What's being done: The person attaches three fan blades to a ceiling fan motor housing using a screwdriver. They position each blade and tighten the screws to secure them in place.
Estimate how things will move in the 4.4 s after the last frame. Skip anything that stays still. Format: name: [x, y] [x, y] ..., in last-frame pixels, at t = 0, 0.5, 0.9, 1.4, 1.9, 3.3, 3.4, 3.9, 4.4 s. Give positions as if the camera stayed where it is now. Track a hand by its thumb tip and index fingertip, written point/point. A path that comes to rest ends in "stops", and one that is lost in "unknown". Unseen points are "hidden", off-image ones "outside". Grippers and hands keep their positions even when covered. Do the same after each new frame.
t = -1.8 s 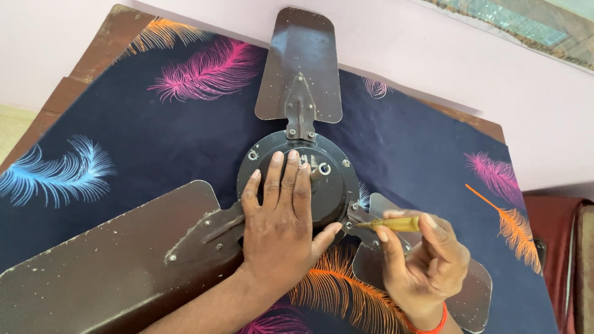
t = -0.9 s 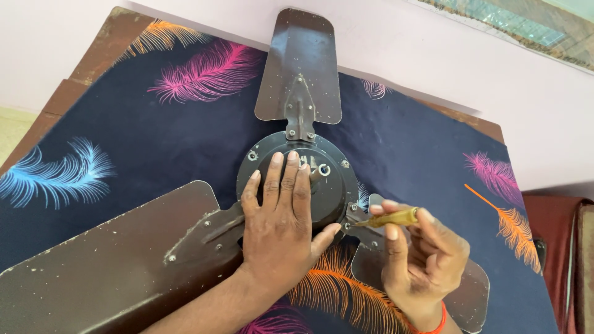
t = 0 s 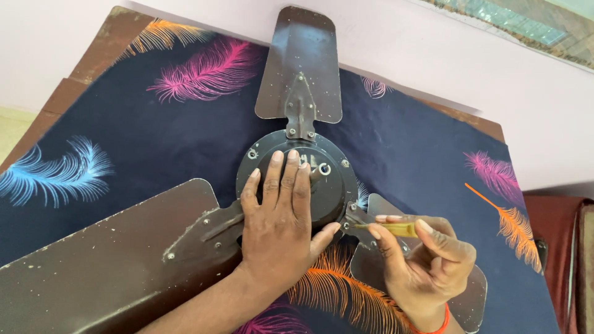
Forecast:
yellow-handled screwdriver: [388, 228] [387, 226] [387, 224] [386, 215] [387, 222] [383, 215] [383, 217] [383, 221] [385, 216]
right hand: [376, 230]/[425, 219] [387, 233]/[425, 220] [385, 229]/[423, 215] [387, 228]/[421, 213] [382, 226]/[424, 215] [385, 224]/[417, 207] stops

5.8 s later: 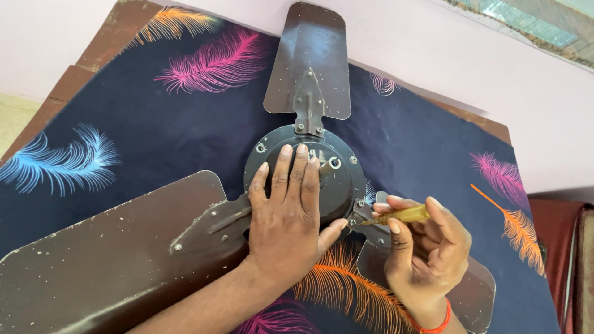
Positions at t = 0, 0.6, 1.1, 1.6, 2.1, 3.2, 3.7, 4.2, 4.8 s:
yellow-handled screwdriver: [394, 217] [392, 218] [386, 221] [390, 221] [397, 216] [387, 224] [412, 204] [404, 201] [380, 197]
right hand: [395, 218]/[432, 200] [390, 220]/[430, 202] [384, 227]/[421, 212] [383, 222]/[427, 213] [389, 218]/[437, 206] [380, 226]/[415, 214] [414, 208]/[451, 191] [398, 204]/[433, 185] [402, 213]/[399, 198]

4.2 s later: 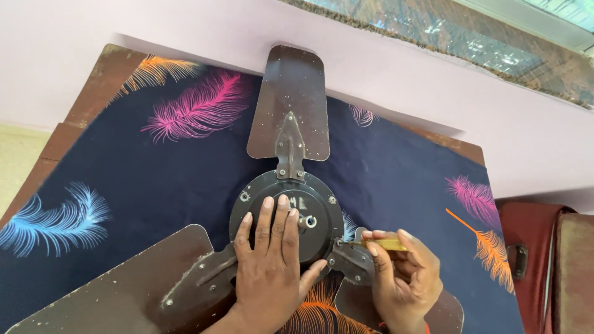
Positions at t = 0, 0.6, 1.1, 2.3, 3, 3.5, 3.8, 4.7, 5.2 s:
yellow-handled screwdriver: [379, 244] [357, 240] [356, 241] [360, 245] [360, 243] [355, 243] [350, 245] [354, 244] [356, 246]
right hand: [374, 246]/[404, 230] [377, 255]/[374, 241] [360, 255]/[373, 239] [389, 262]/[366, 230] [383, 260]/[367, 232] [383, 260]/[363, 234] [384, 264]/[363, 240] [391, 271]/[355, 237] [390, 269]/[358, 239]

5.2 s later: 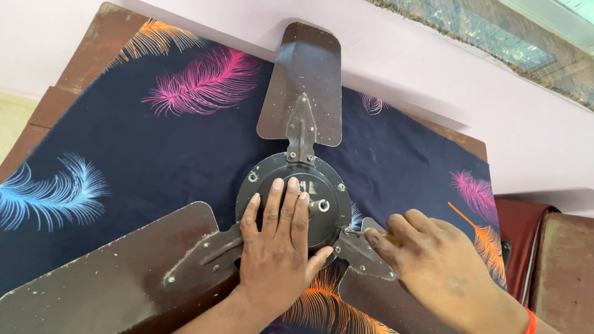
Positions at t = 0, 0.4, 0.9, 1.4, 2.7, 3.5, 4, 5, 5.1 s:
right hand: [397, 257]/[366, 226] [397, 259]/[366, 225] [378, 236]/[372, 226] [381, 247]/[373, 231] [397, 254]/[379, 234] [379, 238]/[384, 243] [395, 242]/[369, 220] [372, 249]/[376, 241] [379, 253]/[372, 233]

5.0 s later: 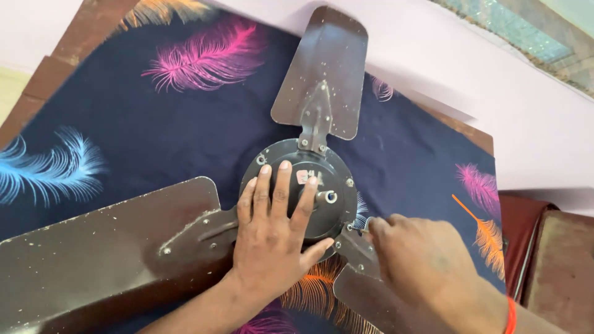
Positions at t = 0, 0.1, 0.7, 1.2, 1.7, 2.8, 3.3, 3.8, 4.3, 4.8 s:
yellow-handled screwdriver: [367, 233] [371, 235] [394, 233] [389, 229] [389, 233] [392, 216] [389, 221] [388, 225] [408, 248] [387, 269]
three-blade brown ceiling fan: [298, 197] [299, 198] [297, 200] [299, 198] [297, 200] [299, 200] [300, 202] [298, 203] [298, 207] [294, 215]
left hand: [328, 242]/[313, 176] [326, 245]/[313, 178] [328, 248]/[307, 176] [331, 247]/[304, 178] [330, 249]/[303, 179] [331, 246]/[306, 178] [330, 249]/[305, 179] [328, 250]/[306, 180] [322, 251]/[304, 180] [300, 262]/[309, 186]
right hand: [375, 242]/[379, 234] [382, 247]/[375, 227] [391, 232]/[422, 211] [384, 228]/[406, 213] [384, 229]/[409, 209] [384, 221]/[418, 205] [379, 227]/[417, 215] [379, 229]/[416, 219] [403, 254]/[443, 240] [388, 275]/[412, 245]

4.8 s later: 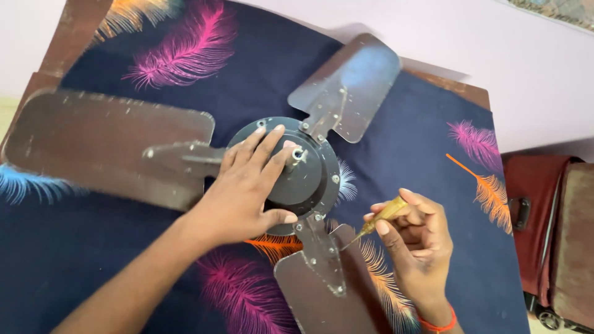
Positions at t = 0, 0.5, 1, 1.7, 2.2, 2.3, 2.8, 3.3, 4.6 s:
yellow-handled screwdriver: [379, 219] [322, 243] [390, 178] [377, 176] [373, 173] [371, 173] [372, 164] [368, 169] [373, 170]
three-blade brown ceiling fan: [280, 175] [287, 155] [286, 168] [284, 167] [282, 164] stops
left hand: [293, 221]/[291, 145] [261, 194]/[300, 128] [289, 209]/[302, 128] [312, 204]/[291, 130] [311, 204]/[288, 130] [312, 204]/[287, 129] [320, 201]/[287, 129] [317, 197]/[288, 130] [318, 193]/[289, 129]
right hand: [381, 224]/[402, 192] [328, 245]/[340, 208] [389, 185]/[424, 162] [377, 183]/[409, 160] [372, 180]/[403, 158] [370, 180]/[399, 160] [374, 170]/[396, 146] [376, 167]/[393, 149] [371, 174]/[400, 153]

